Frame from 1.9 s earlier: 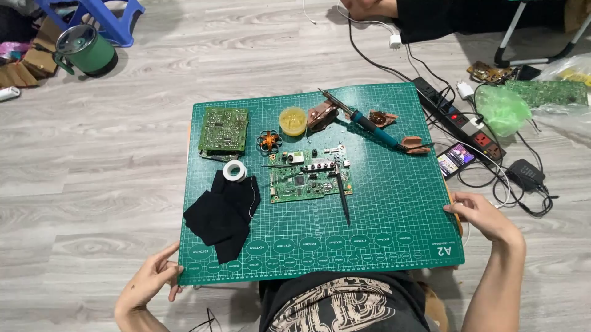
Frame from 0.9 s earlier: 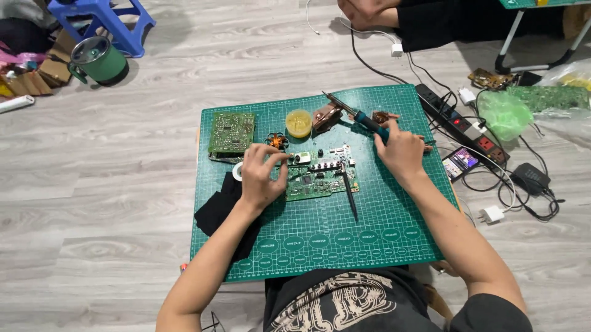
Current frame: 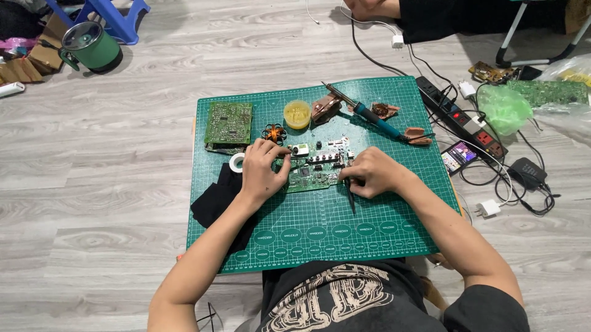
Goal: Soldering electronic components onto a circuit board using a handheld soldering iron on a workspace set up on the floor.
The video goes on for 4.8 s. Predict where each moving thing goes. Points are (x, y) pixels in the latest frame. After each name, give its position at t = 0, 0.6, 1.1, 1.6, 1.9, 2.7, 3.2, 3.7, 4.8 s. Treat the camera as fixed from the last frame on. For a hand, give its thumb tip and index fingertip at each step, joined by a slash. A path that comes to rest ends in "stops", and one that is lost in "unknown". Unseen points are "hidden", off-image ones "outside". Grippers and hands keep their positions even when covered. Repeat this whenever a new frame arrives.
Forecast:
black tweezers: (348, 187) (336, 193) (383, 132) (384, 135) (383, 138) (376, 141) (381, 138) (381, 138) (374, 130)
left hand: (287, 154)/(289, 154) (287, 153)/(290, 154) (289, 155)/(289, 154) (296, 159)/(294, 157) (297, 157)/(295, 158) (299, 160)/(299, 157) (286, 151)/(288, 146) (291, 160)/(293, 156) (284, 153)/(283, 148)
right hand: (355, 183)/(339, 177) (346, 186)/(337, 186) (377, 130)/(379, 128) (372, 127)/(380, 134) (369, 128)/(377, 135) (362, 136)/(371, 141) (368, 129)/(378, 135) (368, 128)/(377, 135) (366, 125)/(373, 126)

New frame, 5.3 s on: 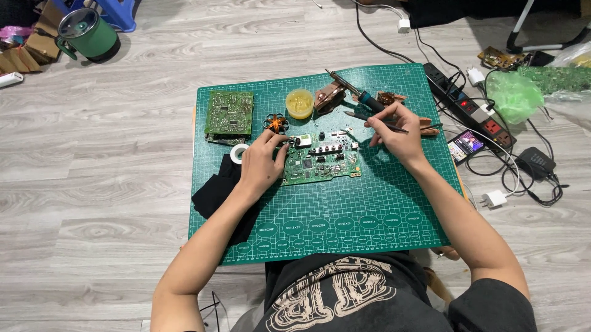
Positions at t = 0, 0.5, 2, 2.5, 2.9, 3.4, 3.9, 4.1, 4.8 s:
black tweezers: (377, 122) (375, 122) (376, 121) (379, 117) (384, 115) (388, 115) stops
black tweezers: hidden hidden (199, 124) (161, 115) (224, 140) (302, 172) hidden hidden hidden
square olive-green circuit board: (229, 113) (229, 113) (232, 112) (175, 72) (247, 106) (329, 199) stops
small green circuit board with chips: hidden hidden hidden (230, 122) (230, 122) (230, 122) (230, 122) (235, 119) (207, 91)
left hand: (287, 145)/(287, 141) (286, 145)/(286, 143) (211, 123)/(210, 126) (169, 103)/(173, 102) (227, 113)/(229, 109) (310, 179)/(312, 178) (254, 135)/(265, 122) (249, 138)/(222, 118) (181, 103)/(217, 100)
right hand: (369, 119)/(374, 117) (370, 120)/(372, 118) (374, 119)/(375, 118) (381, 115)/(382, 113) (384, 111)/(387, 108) stops

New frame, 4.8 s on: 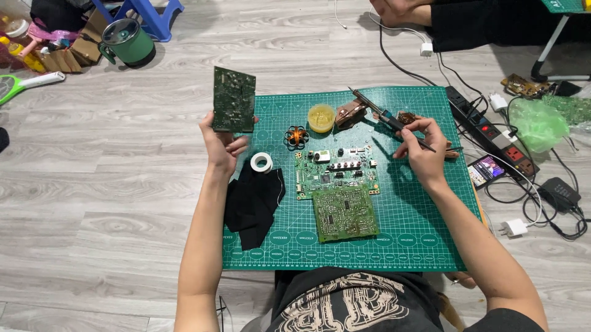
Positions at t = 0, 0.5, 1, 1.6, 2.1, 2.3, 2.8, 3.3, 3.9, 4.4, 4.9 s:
black tweezers: (407, 134) (412, 139) (390, 148) (390, 145) (390, 143) (403, 137) (424, 127) (433, 124) stops
black tweezers: hidden hidden (308, 177) (304, 172) (303, 170) (299, 165) (305, 170) (311, 174) (298, 164) (302, 165) hidden
square olive-green circuit board: (344, 213) (344, 213) (344, 213) (344, 213) (344, 213) (344, 213) (345, 212) (331, 171) (326, 171) (328, 179) (330, 179)
small green circuit board with chips: (234, 100) (307, 133) (338, 167) (337, 168) (336, 166) (345, 154) (360, 132) (366, 126) stops
left hand: (208, 109)/(242, 108) (306, 165)/(298, 122) (325, 190)/(324, 144) (325, 195)/(321, 142) (323, 189)/(321, 141) (323, 184)/(313, 134) (339, 250)/(349, 186) (327, 199)/(324, 144) (318, 187)/(306, 147) (321, 189)/(310, 151) (325, 198)/(306, 141)
right hand: (407, 129)/(407, 127) (420, 126)/(394, 141) (357, 188)/(385, 178) (363, 186)/(388, 174) (364, 183)/(389, 175) (370, 176)/(395, 168) (379, 159)/(405, 157) (381, 153)/(411, 155) stops

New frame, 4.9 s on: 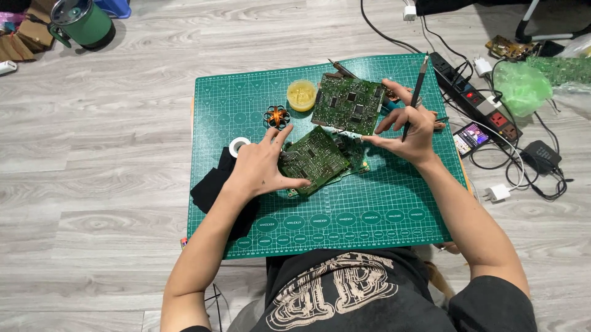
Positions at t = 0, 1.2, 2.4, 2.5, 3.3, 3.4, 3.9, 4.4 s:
black tweezers: (415, 97) (401, 97) (379, 104) (375, 108) (380, 112) (381, 111) (373, 115) (378, 118)
black tweezers: hidden (293, 149) (203, 116) (204, 116) hidden hidden hidden (217, 116)
large green circuit board with ports: (347, 151) (323, 159) (221, 104) (223, 104) (213, 82) stops
square olive-green circuit board: (314, 161) (328, 198) (328, 198) (328, 198) (332, 199) (329, 197) (240, 105) (223, 107)
small green circuit board with chips: (348, 104) (341, 114) (330, 127) (329, 133) (313, 143) stops
left hand: (310, 181)/(287, 123) (306, 156)/(300, 144) (210, 115)/(198, 114) (212, 116)/(200, 116) (334, 231)/(345, 170) (330, 226)/(341, 164) (259, 126)/(216, 88) (245, 109)/(206, 88)
right hand: (366, 130)/(395, 130) (362, 139)/(389, 132) (351, 147)/(377, 140) (353, 150)/(378, 142) (364, 130)/(383, 144) (364, 130)/(383, 145) (361, 134)/(376, 147) (359, 139)/(370, 140)

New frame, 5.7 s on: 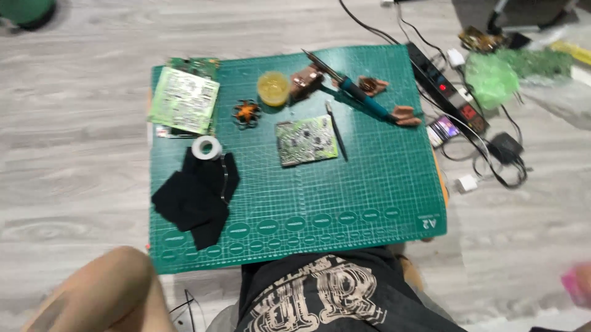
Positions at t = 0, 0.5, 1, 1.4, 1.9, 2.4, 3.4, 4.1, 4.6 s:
teal-handled soldering iron: (350, 89) (350, 89) (350, 89) (350, 89) (364, 90) (403, 77) (399, 107) (392, 113) (387, 120)
black tweezers: hidden hidden hidden (276, 134) (277, 132) (275, 137) (271, 147) (277, 146) (279, 145)

